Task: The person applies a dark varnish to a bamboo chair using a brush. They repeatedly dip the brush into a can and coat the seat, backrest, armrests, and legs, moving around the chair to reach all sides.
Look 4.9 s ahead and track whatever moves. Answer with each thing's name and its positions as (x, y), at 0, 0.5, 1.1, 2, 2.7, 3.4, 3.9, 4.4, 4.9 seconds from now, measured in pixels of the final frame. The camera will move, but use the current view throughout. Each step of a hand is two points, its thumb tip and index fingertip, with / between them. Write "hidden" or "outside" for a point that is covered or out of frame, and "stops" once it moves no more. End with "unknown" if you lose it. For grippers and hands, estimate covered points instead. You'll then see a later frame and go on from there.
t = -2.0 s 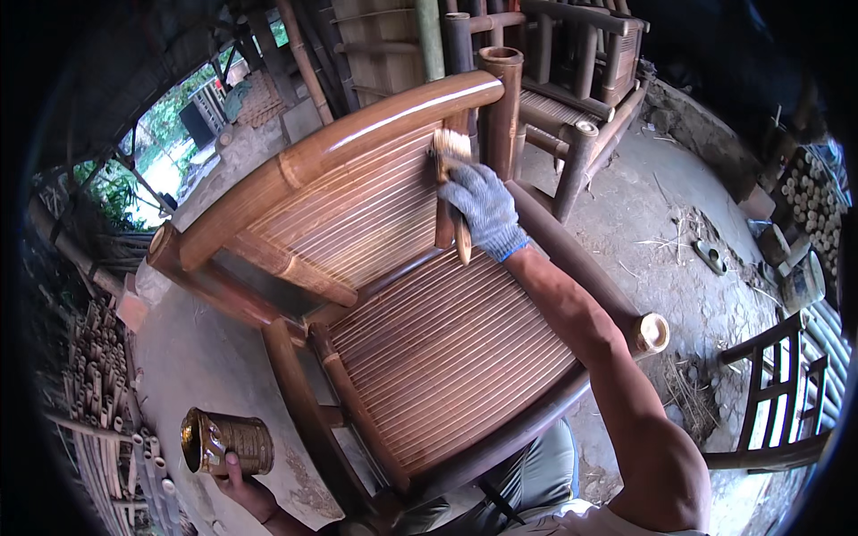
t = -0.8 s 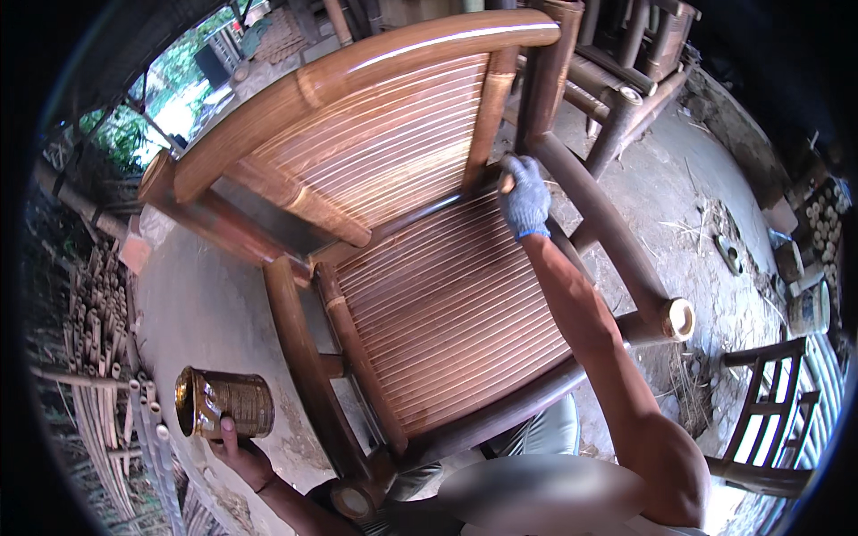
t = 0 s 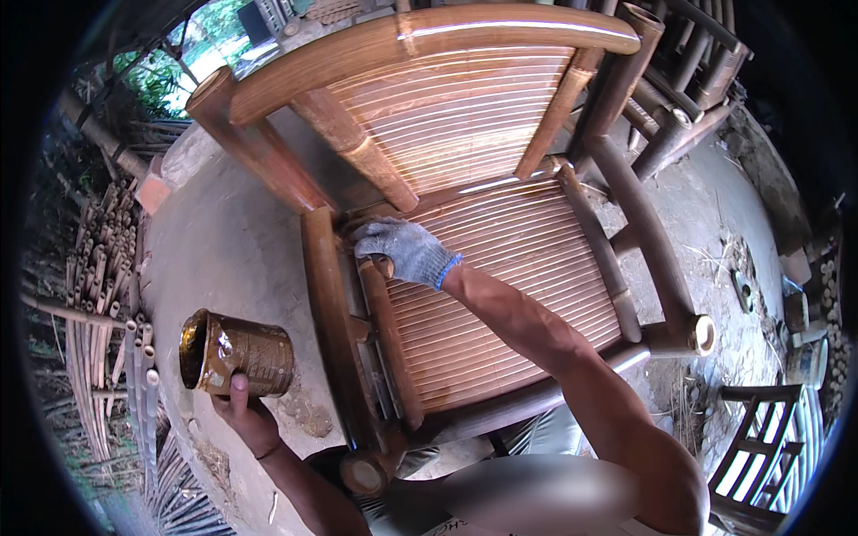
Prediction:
varnish-stained metal can: (237, 354) (232, 354) (234, 352) (359, 394) (636, 441) (616, 466) (597, 468) (603, 475) (596, 469)
wooden-handled paintbrush: (371, 241) (566, 175) (546, 191) (649, 387) (631, 441) (627, 459) (602, 468) (610, 473) (605, 476)
left hand: (234, 377)/(212, 357) (228, 374)/(211, 356) (232, 375)/(213, 354) (415, 500)/(365, 408) (627, 477)/(630, 414) (606, 514)/(617, 468) outside/(457, 510) (163, 329)/(173, 267) (168, 95)/(191, 82)
right hand: (377, 265)/(362, 256) (562, 177)/(557, 171) (552, 215)/(543, 203) (651, 457)/(658, 439) (651, 509)/(724, 432) (605, 470)/(648, 453) (580, 480)/(624, 468) (587, 476)/(617, 468) (593, 474)/(612, 463)

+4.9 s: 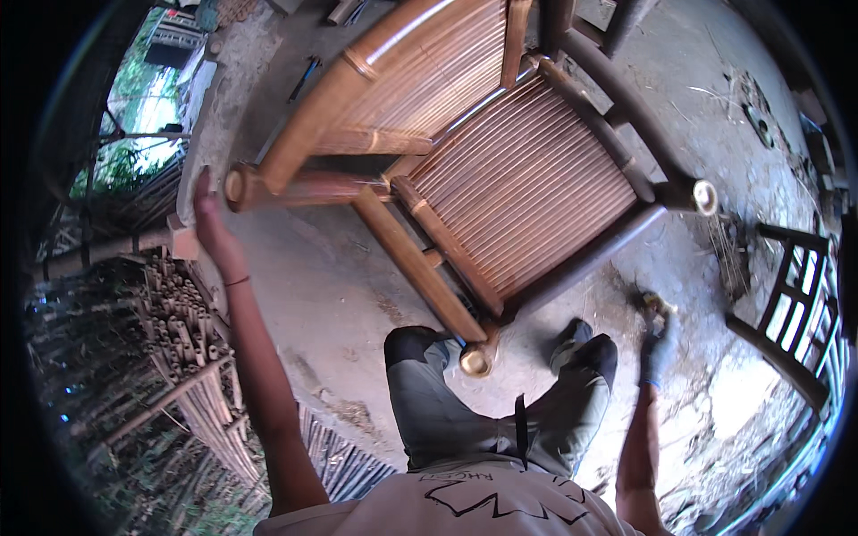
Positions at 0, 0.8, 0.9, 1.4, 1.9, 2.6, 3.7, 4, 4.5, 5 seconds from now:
left hand: (199, 200)/(203, 174) (252, 151)/(282, 68) (263, 69)/outside unknown
right hand: (647, 317)/(662, 306) (419, 190)/(425, 207) (426, 167)/(423, 183) outside/(542, 42) unknown

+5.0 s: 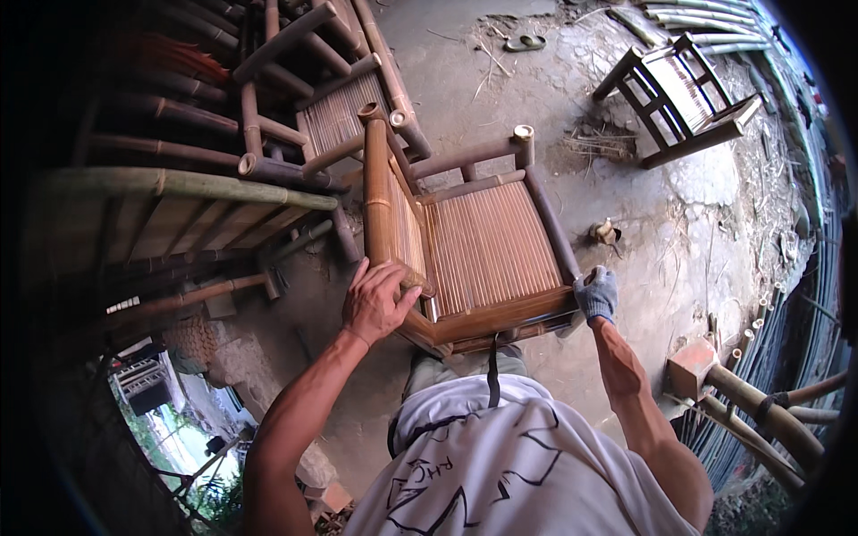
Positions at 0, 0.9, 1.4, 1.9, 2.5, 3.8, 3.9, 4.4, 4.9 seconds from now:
varnish-stained metal can: (605, 234) (605, 234) (605, 234) (605, 234) (596, 226) (596, 301) (597, 298) (609, 305) (606, 305)
wooden-handled paintbrush: (611, 234) (611, 234) (611, 234) (611, 234) (596, 224) (609, 316) (620, 314) (629, 319) (614, 315)
left hand: (419, 292)/(403, 272) (478, 429)/(461, 409) (490, 423)/(467, 411) (576, 337)/(557, 339) (573, 331)/(558, 335) (611, 291)/(581, 308) (612, 294)/(582, 311) (621, 318)/(591, 304) (594, 320)/(594, 298)
right hand: (581, 287)/(592, 284) (571, 360)/(580, 345) (581, 330)/(597, 307) (607, 256)/(614, 221) (595, 234)/(600, 209) (621, 291)/(617, 313) (622, 299)/(620, 313) (633, 312)/(621, 311) (615, 310)/(602, 307)

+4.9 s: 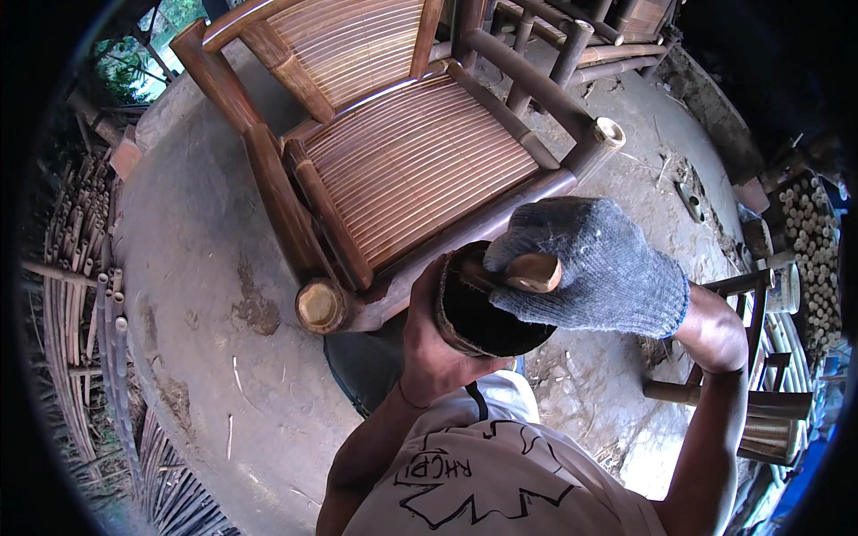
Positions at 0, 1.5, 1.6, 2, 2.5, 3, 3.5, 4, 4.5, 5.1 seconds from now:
varnish-stained metal can: (493, 303) hidden hidden hidden hidden (314, 232) (315, 242) (315, 254) (316, 269) (194, 246)
wooden-handled paintbrush: (507, 275) outside (377, 11) (331, 50) (409, 1) (409, 31) (342, 62) (418, 43) (324, 79) (348, 93)
right hand: (509, 302)/(502, 247) outside (370, 10)/(372, 2) (322, 65)/(314, 49) outside (399, 40)/(400, 25) (336, 73)/(335, 62) (409, 45)/(414, 43) (319, 100)/(317, 85) (351, 112)/(344, 98)

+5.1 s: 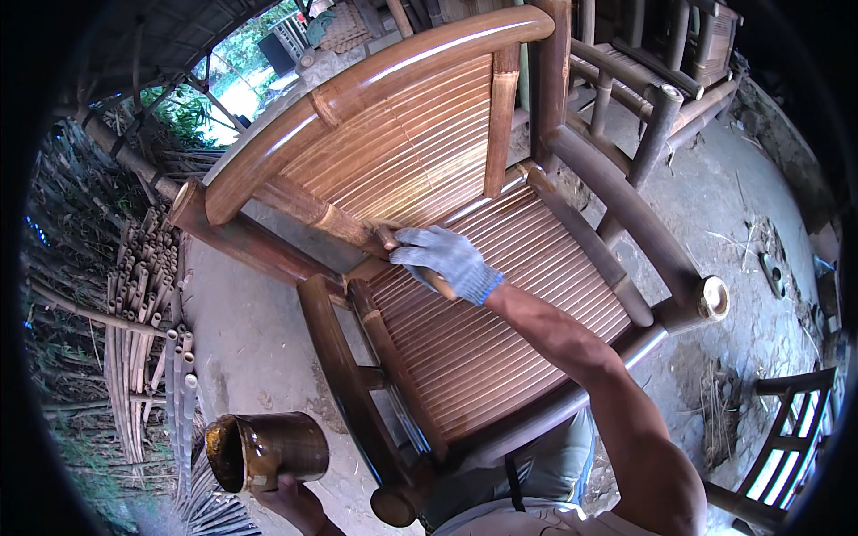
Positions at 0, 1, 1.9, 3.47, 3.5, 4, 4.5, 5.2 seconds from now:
varnish-stained metal can: (267, 452) (259, 458) (265, 462) (225, 421) (225, 422) (228, 448) (248, 461) (266, 483)
wooden-handled paintbrush: (409, 255) (506, 191) (511, 157) (547, 75) (531, 85) (373, 181) (536, 190) (409, 329)
left hand: (284, 481)/(253, 451) (263, 470)/(240, 454) (276, 472)/(248, 453) (231, 449)/(218, 426) (232, 449)/(213, 422) (238, 475)/(214, 444) (260, 492)/(236, 463) (276, 505)/(252, 483)
right hand: (417, 264)/(406, 253) (499, 203)/(493, 192) (499, 162)/(498, 138) (539, 72)/(550, 60) (526, 81)/(534, 69) (376, 203)/(359, 188) (521, 201)/(520, 185) (400, 333)/(403, 325)

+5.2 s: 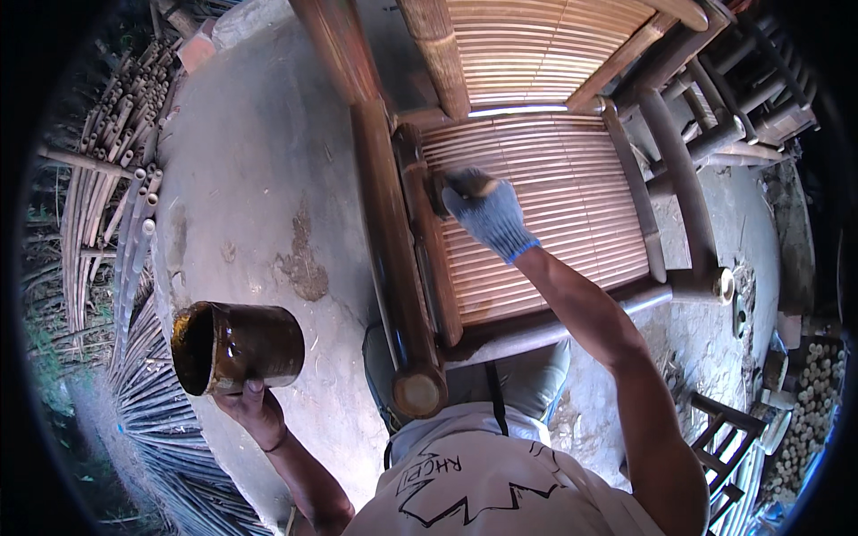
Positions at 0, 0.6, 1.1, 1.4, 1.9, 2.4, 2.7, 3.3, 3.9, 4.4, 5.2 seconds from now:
varnish-stained metal can: (237, 348) (245, 337) (254, 315) (254, 312) (246, 316) (285, 321) (448, 353) (567, 395) (564, 379) (436, 349) hidden
wooden-handled paintbrush: (459, 190) (534, 105) (563, 285) (606, 144) (599, 192) (660, 257) (777, 298) (604, 409) (653, 390) (648, 172) (672, 255)
left hand: (249, 382)/(215, 347) (254, 375)/(219, 337) (264, 349)/(230, 308) (263, 349)/(229, 313) (252, 353)/(215, 313) (307, 372)/(257, 304) (477, 423)/(429, 311) (562, 445)/(527, 344) (559, 432)/(521, 338) (480, 419)/(408, 301) unknown
right hand: (449, 191)/(451, 184) (520, 109)/(522, 100) (560, 285)/(559, 273) (592, 148)/(595, 148) (593, 192)/(592, 187) (660, 251)/(661, 250) (788, 321)/(811, 266) (594, 433)/(604, 383) (636, 411)/(647, 369) (661, 169)/(654, 164) (672, 252)/(669, 249)

